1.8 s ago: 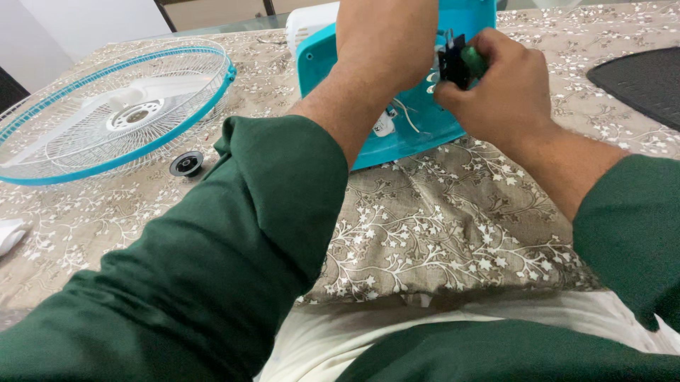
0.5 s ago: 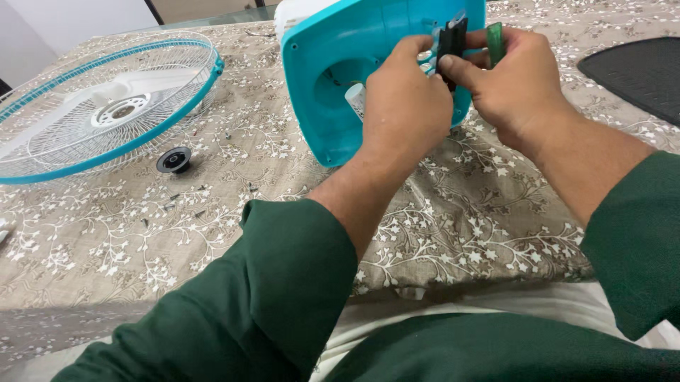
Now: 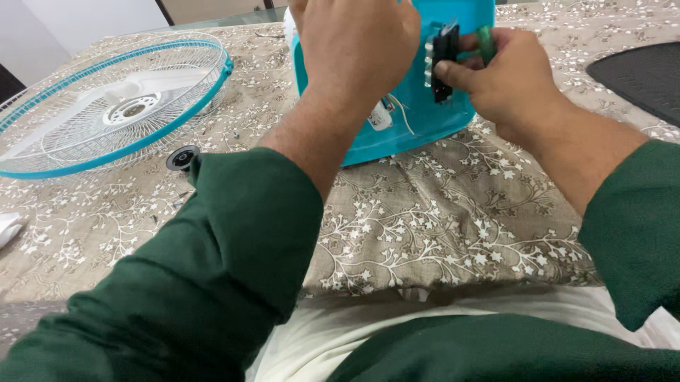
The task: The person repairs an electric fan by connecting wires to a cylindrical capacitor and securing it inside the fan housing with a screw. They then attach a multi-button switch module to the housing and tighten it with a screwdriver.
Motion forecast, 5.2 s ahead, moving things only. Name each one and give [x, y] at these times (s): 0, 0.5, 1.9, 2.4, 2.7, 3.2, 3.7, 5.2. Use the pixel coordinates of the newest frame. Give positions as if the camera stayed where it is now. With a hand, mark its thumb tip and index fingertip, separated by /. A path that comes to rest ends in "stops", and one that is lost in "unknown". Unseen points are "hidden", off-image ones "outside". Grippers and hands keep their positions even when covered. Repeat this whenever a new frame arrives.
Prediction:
green-handled screwdriver: [486, 45] [478, 38] [472, 79] [453, 94] [452, 96] [451, 98] [451, 100] [458, 72]
right hand: [442, 73]/[449, 59] [433, 72]/[452, 59] [436, 116]/[458, 91] [436, 107]/[444, 96] [435, 105]/[448, 93] [437, 106]/[451, 94] [436, 105]/[452, 110] [420, 89]/[467, 22]

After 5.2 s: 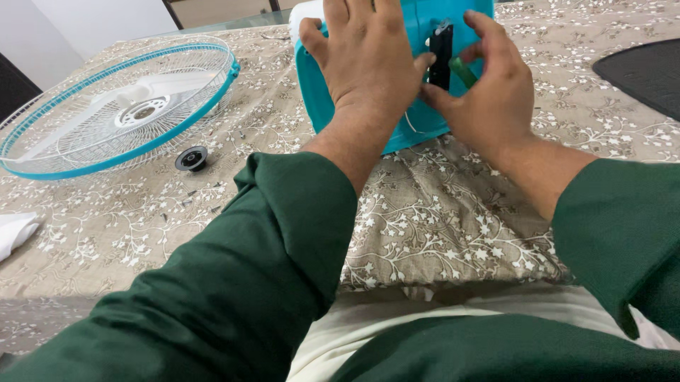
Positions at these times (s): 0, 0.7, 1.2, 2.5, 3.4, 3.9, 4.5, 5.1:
green-handled screwdriver: [462, 72] [460, 57] [467, 89] [454, 96] stops
left hand: [422, 60]/outside [423, 61]/outside [427, 58]/outside [423, 53]/outside [428, 50]/outside [436, 47]/outside [441, 60]/[436, 27] [441, 63]/[426, 36]
right hand: [424, 89]/[471, 23] [432, 77]/[449, 17] [434, 118]/[465, 82] [438, 107]/[460, 93] [439, 105]/[460, 96] [443, 102]/[460, 85] [452, 108]/[457, 91] [440, 108]/[460, 86]

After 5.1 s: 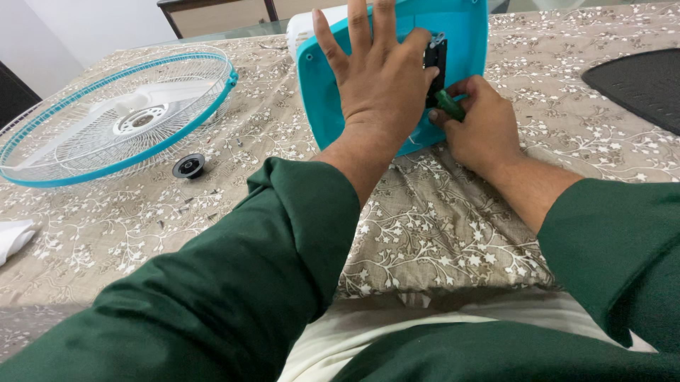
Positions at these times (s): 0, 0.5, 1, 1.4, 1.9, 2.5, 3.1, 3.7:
green-handled screwdriver: [448, 105] [446, 108] [448, 106] [447, 107] [422, 136] [380, 186] [218, 187] [241, 194]
left hand: [434, 72]/[419, 46] [434, 72]/[417, 44] [433, 70]/[424, 40] [433, 73]/[420, 44] [431, 53]/[420, 26] [367, 166]/[365, 164] [213, 184]/[200, 192] [140, 215]/[131, 218]
right hand: [434, 116]/[453, 95] [427, 128]/[454, 95] [436, 117]/[453, 100] [434, 118]/[455, 99] [488, 65]/[498, 64] [372, 194]/[372, 173] [342, 231]/[347, 212] [343, 231]/[350, 217]

